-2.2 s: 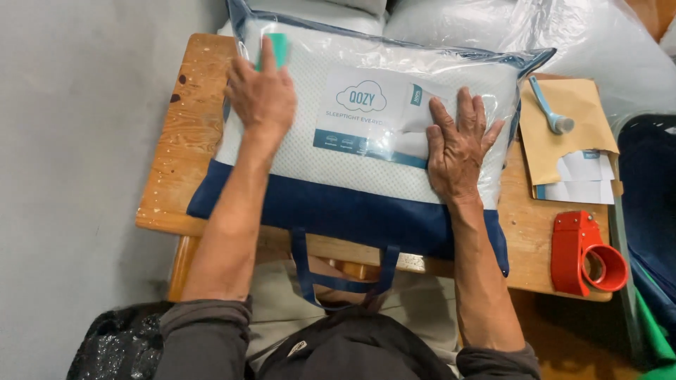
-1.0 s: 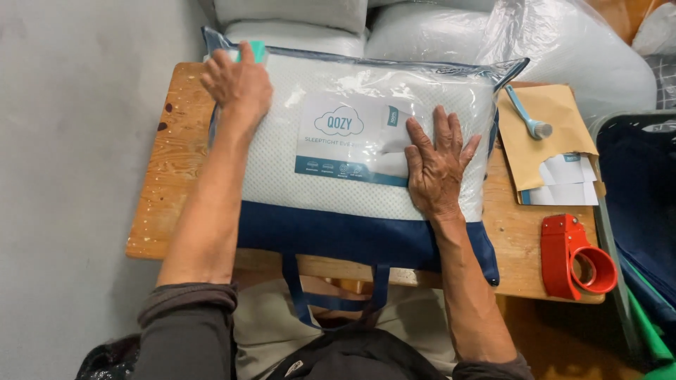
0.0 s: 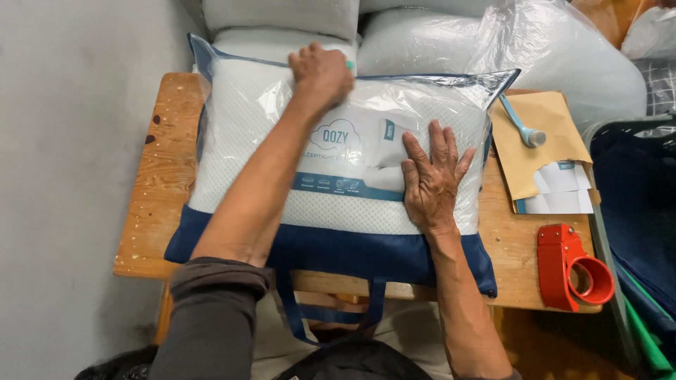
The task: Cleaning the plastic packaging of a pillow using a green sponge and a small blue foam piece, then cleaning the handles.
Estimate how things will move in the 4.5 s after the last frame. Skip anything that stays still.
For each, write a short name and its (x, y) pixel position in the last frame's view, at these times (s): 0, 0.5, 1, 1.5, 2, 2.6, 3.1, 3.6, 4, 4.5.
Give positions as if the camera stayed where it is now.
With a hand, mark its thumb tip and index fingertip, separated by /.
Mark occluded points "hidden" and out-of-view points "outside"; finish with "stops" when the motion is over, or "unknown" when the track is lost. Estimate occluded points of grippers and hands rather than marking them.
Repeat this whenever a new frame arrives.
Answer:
green rectangular sponge: (346, 68) (198, 51) (224, 68) (191, 19) (193, 33) (164, 105) (233, 93) (176, 109) (196, 122) (172, 222)
left hand: (343, 72)/(335, 76) (195, 60)/(193, 58) (222, 78)/(212, 60) (183, 30)/(183, 4) (184, 41)/(190, 54) (173, 112)/(153, 102) (239, 108)/(225, 85) (179, 120)/(167, 110) (195, 129)/(195, 130) (174, 230)/(162, 217)

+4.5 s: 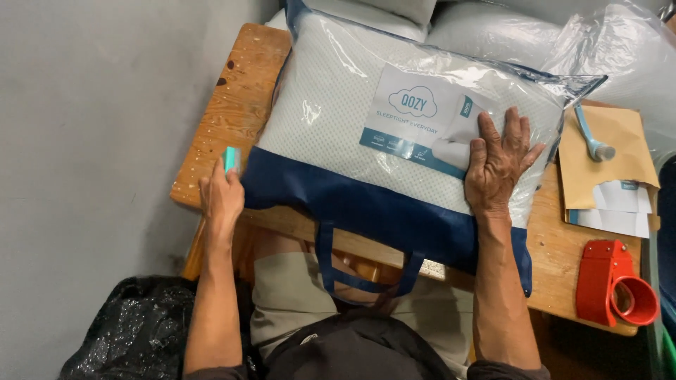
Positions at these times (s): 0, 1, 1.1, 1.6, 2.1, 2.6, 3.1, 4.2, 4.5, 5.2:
green rectangular sponge: (230, 163) (225, 179) (217, 172) (392, 211) (453, 168) (454, 169) (451, 172) (447, 174) stops
left hand: (232, 170)/(222, 157) (237, 183)/(212, 175) (227, 176)/(198, 167) (404, 232)/(401, 169) (359, 132)/(332, 83) (312, 119)/(298, 128) (327, 105)/(296, 104) (293, 125)/(250, 100) (244, 124)/(226, 110) (304, 123)/(295, 96)
right hand: (475, 140)/(482, 115) (475, 141)/(483, 115) (476, 140)/(484, 114) (404, 231)/(397, 199) (455, 189)/(475, 157) (455, 190)/(475, 160) (452, 191)/(472, 161) (455, 193)/(470, 168) stops

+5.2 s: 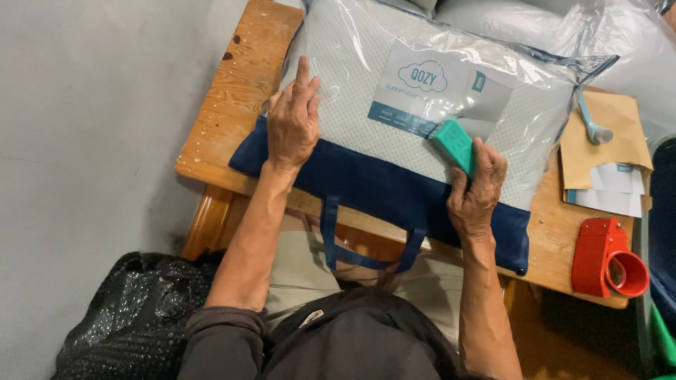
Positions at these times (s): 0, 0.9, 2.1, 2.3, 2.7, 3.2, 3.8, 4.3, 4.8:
green rectangular sponge: (455, 147) (455, 145) (454, 148) (456, 148) (453, 147) (345, 140) (329, 180) (411, 217) (469, 225)
left hand: (315, 95)/(309, 66) (207, 123)/(190, 122) (300, 76)/(288, 80) (286, 75)/(279, 79) (240, 90)/(236, 90) (206, 153)/(207, 164) (232, 152)/(240, 151) (331, 155)/(330, 162) (341, 176)/(341, 183)
right hand: (462, 166)/(479, 140) (454, 168)/(477, 136) (454, 172)/(477, 140) (455, 171)/(477, 140) (453, 171)/(475, 140) (352, 159)/(367, 128) (338, 192)/(325, 180) (419, 235)/(428, 208) (465, 235)/(488, 229)

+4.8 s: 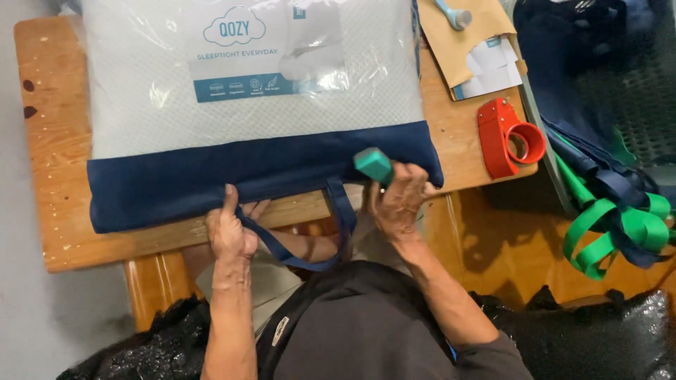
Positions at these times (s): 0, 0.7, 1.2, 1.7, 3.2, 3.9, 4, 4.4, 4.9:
green rectangular sponge: (376, 168) (430, 113) (321, 158) (264, 185) (252, 218) (280, 234) (284, 235) (300, 253) (294, 254)
pillow in clear and navy bag with handles: (254, 76) (235, 47) (227, 46) (227, 56) stops
left hand: (230, 183)/(238, 188) (212, 144)/(218, 145) (231, 176)/(218, 184) (230, 188)/(227, 195) (225, 213)/(250, 187) (249, 226)/(278, 199) (246, 224)/(272, 197) (255, 234)/(269, 207) (266, 255)/(263, 247)
right hand: (377, 179)/(394, 164) (412, 127)/(441, 114) (322, 174)/(331, 137) (279, 203)/(259, 171) (257, 236)/(244, 207) (284, 251)/(272, 223) (292, 255)/(278, 228) (306, 269)/(294, 242) (301, 271)/(293, 235)

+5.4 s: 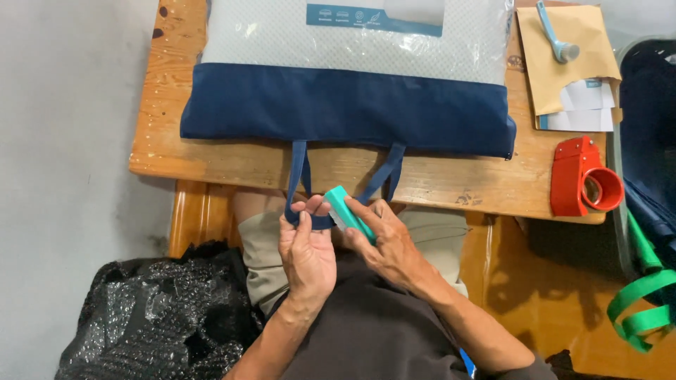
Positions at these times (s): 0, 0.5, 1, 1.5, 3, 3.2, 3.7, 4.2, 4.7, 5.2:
green rectangular sponge: (351, 215) (417, 134) (413, 130) (443, 77) (386, 16) (353, 1) (398, 102) (420, 104) (420, 169) (429, 170)
pillow in clear and navy bag with handles: (354, 28) (354, 28) (354, 28) (360, 24) (357, 31) (356, 31) (350, 33) (352, 31) (353, 32) (368, 20)
left hand: (303, 214)/(301, 207) (308, 224)/(308, 219) (302, 232)/(281, 222) (287, 169)/(294, 158) outside outside outside outside outside (333, 171)/(342, 154)
right hand: (351, 232)/(346, 202) (429, 146)/(411, 128) (420, 152)/(416, 123) (440, 98)/(459, 67) (389, 49)/(389, 1) (364, 29)/outside (421, 121)/(396, 96) (419, 131)/(429, 89) (415, 185)/(433, 152) (426, 190)/(456, 150)

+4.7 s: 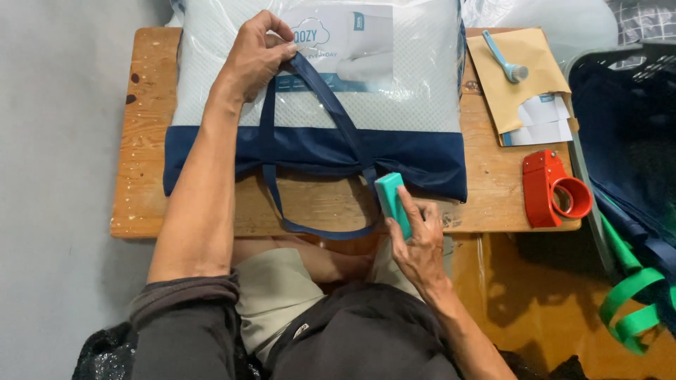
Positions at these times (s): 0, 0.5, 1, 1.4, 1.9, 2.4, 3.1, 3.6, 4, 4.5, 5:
green rectangular sponge: (394, 205) (399, 209) (438, 210) (453, 193) (435, 185) (420, 98) (372, 117) (368, 133) (345, 169) (356, 146) (342, 166)
pillow in clear and navy bag with handles: (317, 79) (325, 77) (326, 78) (329, 91) (328, 88) (317, 84) (314, 88) (317, 89) stops
left hand: (295, 47)/(291, 39) (303, 228)/(312, 208) (364, 262)/(373, 266) (384, 170)/(424, 188) (457, 91)/(424, 127) (431, 1)/(434, 72) (418, 71)/(419, 76) (421, 66)/(420, 76) (419, 68)/(418, 74) (418, 71)/(418, 78) (415, 74)/(414, 84)
right hand: (392, 220)/(403, 188) (399, 229)/(422, 187) (433, 229)/(460, 191) (445, 217)/(474, 179) (427, 209)/(463, 182) (413, 122)/(431, 86) (373, 142)/(378, 108) (363, 150)/(380, 122) (333, 178)/(332, 158) (353, 154)/(345, 138) (330, 171)/(336, 163)

